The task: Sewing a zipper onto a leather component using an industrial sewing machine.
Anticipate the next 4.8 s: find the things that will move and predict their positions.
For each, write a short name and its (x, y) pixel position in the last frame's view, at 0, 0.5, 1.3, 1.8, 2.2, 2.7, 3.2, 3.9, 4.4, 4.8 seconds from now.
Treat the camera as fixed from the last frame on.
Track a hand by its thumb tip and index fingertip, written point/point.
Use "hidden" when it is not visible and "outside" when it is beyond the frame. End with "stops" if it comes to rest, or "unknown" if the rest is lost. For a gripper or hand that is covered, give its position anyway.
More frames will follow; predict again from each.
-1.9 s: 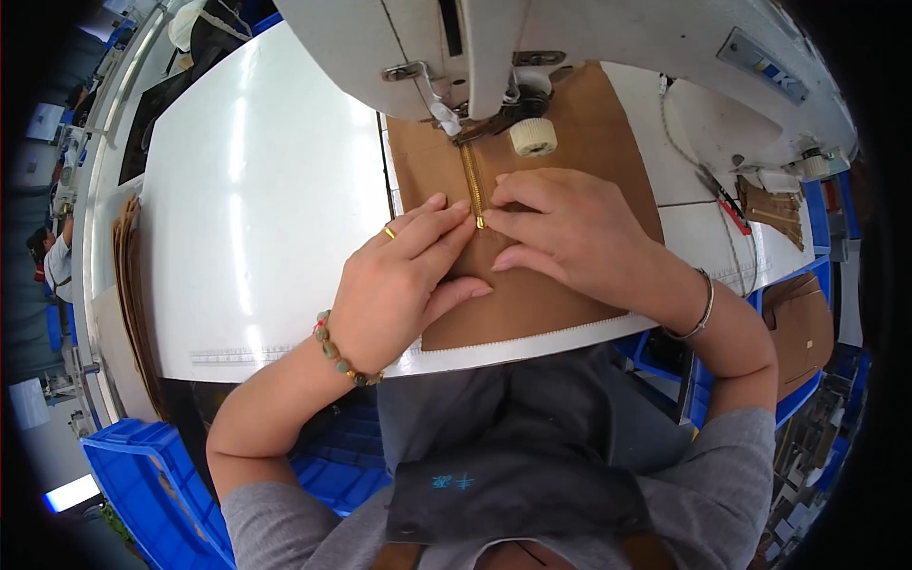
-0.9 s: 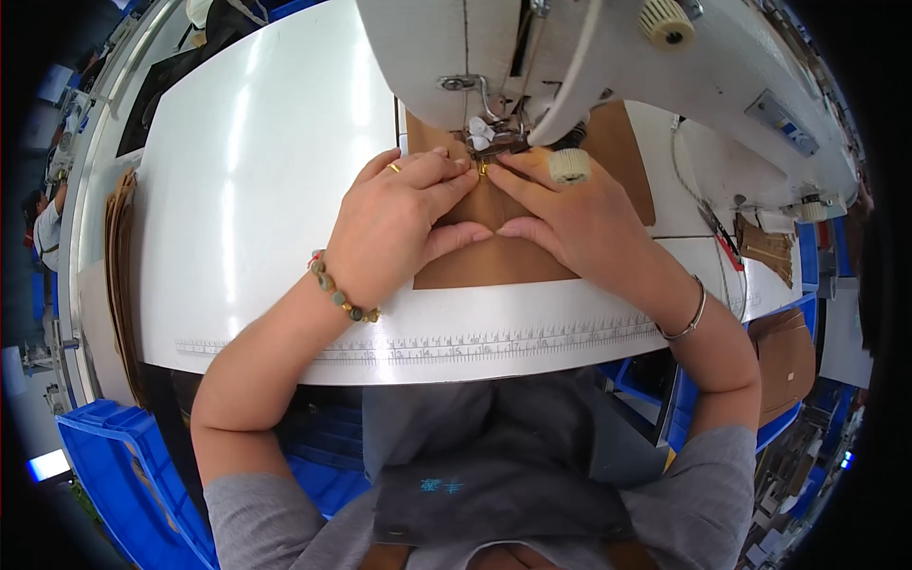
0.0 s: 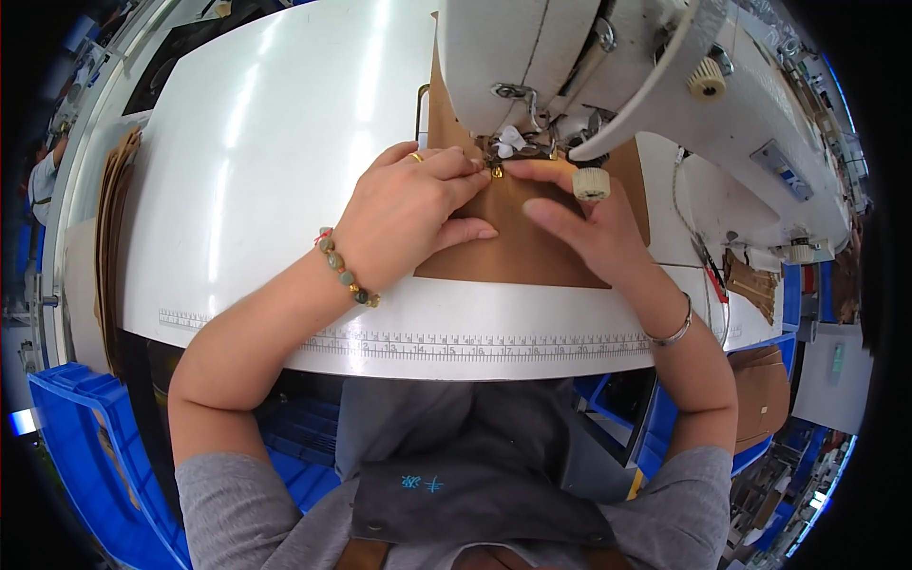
brown leather panel with zipper: (534, 142) (533, 158) (528, 160) (532, 165) (538, 169) (536, 171) (537, 172) (539, 166) (569, 202) (559, 233)
left hand: (482, 233)/(480, 174) (478, 260)/(483, 195) (483, 238)/(480, 173) (483, 237)/(480, 172) (491, 231)/(490, 175) (492, 232)/(489, 176) (493, 229)/(489, 174) (490, 224)/(489, 175) (514, 351)/(518, 307) (486, 382)/(461, 316)
right hand: (521, 217)/(514, 179) (504, 252)/(506, 194) (507, 225)/(508, 174) (539, 229)/(550, 193) unknown

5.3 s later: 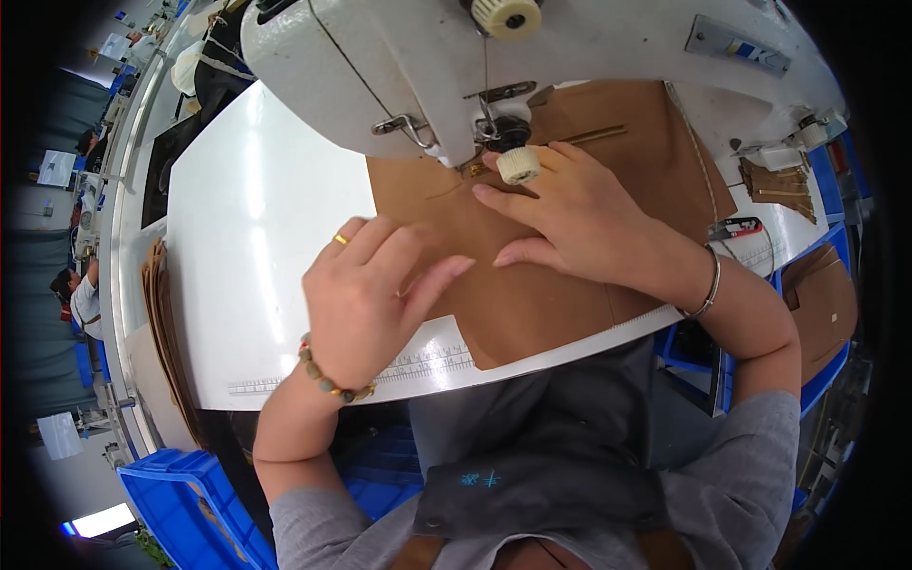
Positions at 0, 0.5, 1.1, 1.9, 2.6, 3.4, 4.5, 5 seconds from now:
brown leather panel with zipper: (556, 211) (548, 212) (553, 208) (555, 204) (556, 204) (566, 193) (555, 196) (551, 267)
red-handled thread snips: (735, 229) (735, 229) (735, 229) (735, 229) (735, 229) (735, 229) (731, 229) (846, 219)
left hand: (456, 272)/(421, 248) (494, 282)/(455, 197) (491, 267)/(453, 183) (491, 262)/(451, 181) (494, 264)/(452, 181) (469, 241)/(455, 180) (489, 321)/(488, 239) (456, 377)/(492, 339)
right hand: (502, 256)/(485, 192) (500, 243)/(486, 187) (497, 232)/(485, 177) (544, 94)/(542, 95) (542, 128)/(578, 118) (302, 298)/(305, 127) (744, 242)/(743, 224) (843, 231)/(847, 208)

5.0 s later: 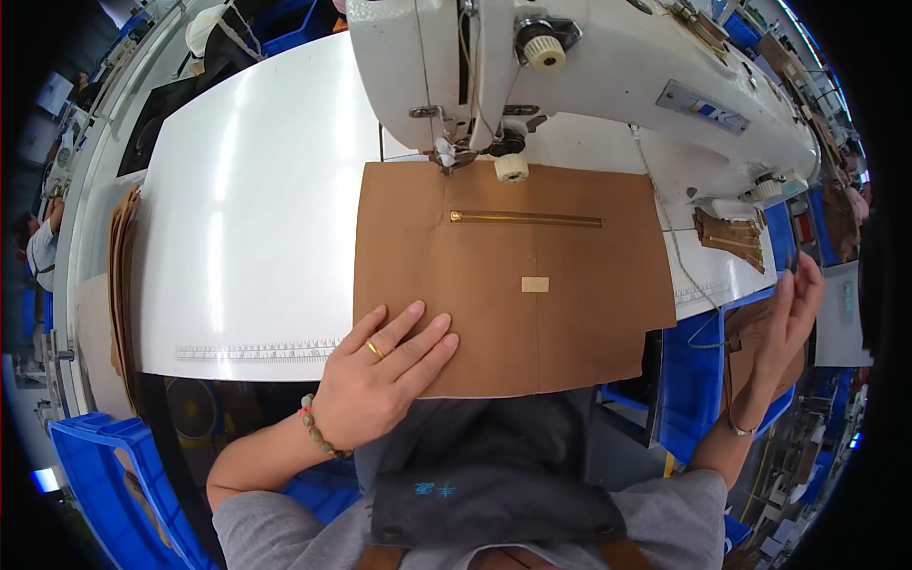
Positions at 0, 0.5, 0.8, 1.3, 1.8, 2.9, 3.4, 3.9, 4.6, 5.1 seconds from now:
brown leather panel with zipper: (513, 275) (512, 278) (511, 273) (503, 275) (503, 288) (501, 316) (482, 328) (473, 342) (450, 383) (452, 382)
red-handled thread snips: (794, 265) (765, 266) (583, 302) (503, 301) (458, 195) (506, 180) (498, 262) (463, 193) (632, 203) (632, 203)
left hand: (411, 367)/(451, 333) (416, 368)/(445, 340) (418, 364)/(447, 335) (418, 371)/(447, 346) (419, 378)/(443, 355) (409, 396)/(427, 386) (415, 305)/(412, 264) (405, 294)/(420, 282) (384, 368)/(378, 373) (355, 362)/(376, 340)
right hand: (789, 274)/(796, 256) (726, 214)/(734, 202) (546, 231)/(531, 180) (498, 275)/(495, 256) (496, 196)/(492, 186) (527, 188)/(534, 174) (506, 258)/(510, 237) (488, 203)/(486, 189) (548, 370)/(536, 325) (566, 377)/(559, 353)

